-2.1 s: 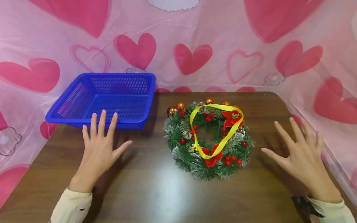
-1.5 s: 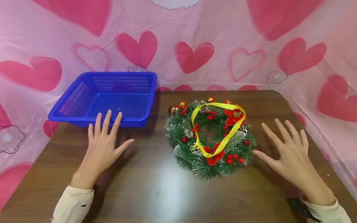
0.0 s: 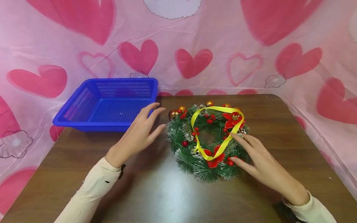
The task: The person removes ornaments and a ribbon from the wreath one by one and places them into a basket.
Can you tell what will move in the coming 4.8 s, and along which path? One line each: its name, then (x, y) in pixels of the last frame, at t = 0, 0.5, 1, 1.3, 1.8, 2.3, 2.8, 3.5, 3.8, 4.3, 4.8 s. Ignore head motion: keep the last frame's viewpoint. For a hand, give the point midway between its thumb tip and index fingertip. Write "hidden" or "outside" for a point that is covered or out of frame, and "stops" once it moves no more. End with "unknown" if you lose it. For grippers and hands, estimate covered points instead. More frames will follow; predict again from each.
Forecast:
shiny copper ball ornament: (173, 115) (173, 115) (173, 115) (173, 115) (172, 116) (171, 116) (173, 114) (173, 110) (174, 110) (176, 110) (171, 108)
left hand: (164, 117) (174, 108) (173, 106) (174, 109) (174, 112) (174, 116) (175, 113) (175, 108) (176, 108) (178, 109) (174, 107)

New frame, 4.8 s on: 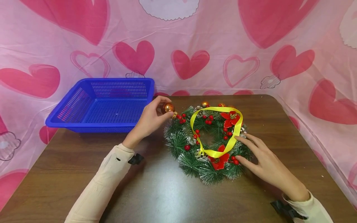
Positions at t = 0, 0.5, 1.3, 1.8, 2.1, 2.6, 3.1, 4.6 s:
shiny copper ball ornament: (169, 108) (166, 109) (173, 111) (168, 106) (164, 106) (145, 109) (136, 106) (128, 109)
left hand: (172, 108) (169, 109) (177, 111) (170, 106) (165, 106) (146, 109) (136, 107) (127, 108)

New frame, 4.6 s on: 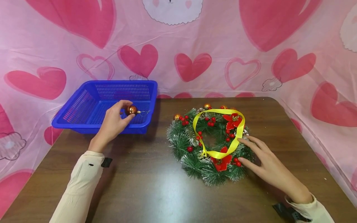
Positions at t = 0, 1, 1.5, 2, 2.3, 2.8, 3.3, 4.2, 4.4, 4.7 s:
left hand: (131, 110) (131, 109) (139, 107) (164, 106) (175, 106) (181, 113) (183, 120) stops

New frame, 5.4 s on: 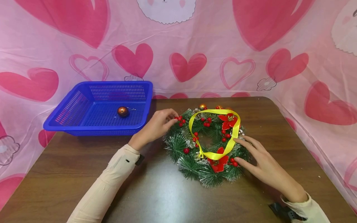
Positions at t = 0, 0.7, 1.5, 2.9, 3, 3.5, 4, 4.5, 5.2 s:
smooth gold ball ornament: (202, 107) (202, 107) (202, 107) (202, 107) (202, 107) (183, 117) (185, 117) (179, 118) (186, 116)
left hand: (177, 119) (178, 120) (185, 113) (186, 113) (187, 113) (183, 120) (185, 118) (183, 119) (190, 117)

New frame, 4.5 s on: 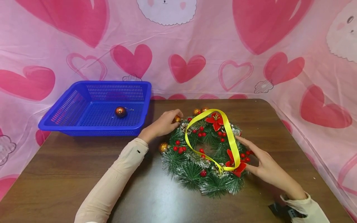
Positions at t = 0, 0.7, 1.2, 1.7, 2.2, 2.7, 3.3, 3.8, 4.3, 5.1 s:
smooth gold ball ornament: (177, 119) (184, 117) (183, 115) (181, 118) (179, 120) (178, 118) hidden hidden (170, 131) (170, 131)
left hand: (181, 120) (188, 118) (187, 115) (186, 121) (186, 121) (187, 120) (181, 124) (183, 123) (176, 126) (182, 122)

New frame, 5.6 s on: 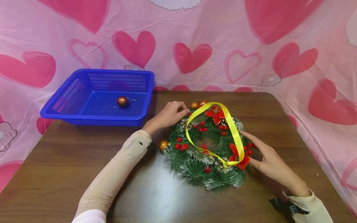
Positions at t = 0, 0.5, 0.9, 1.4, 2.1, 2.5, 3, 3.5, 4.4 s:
left hand: (188, 113) (184, 120) (183, 116) (183, 109) (180, 113) (179, 117) (185, 110) (180, 110) (189, 115)

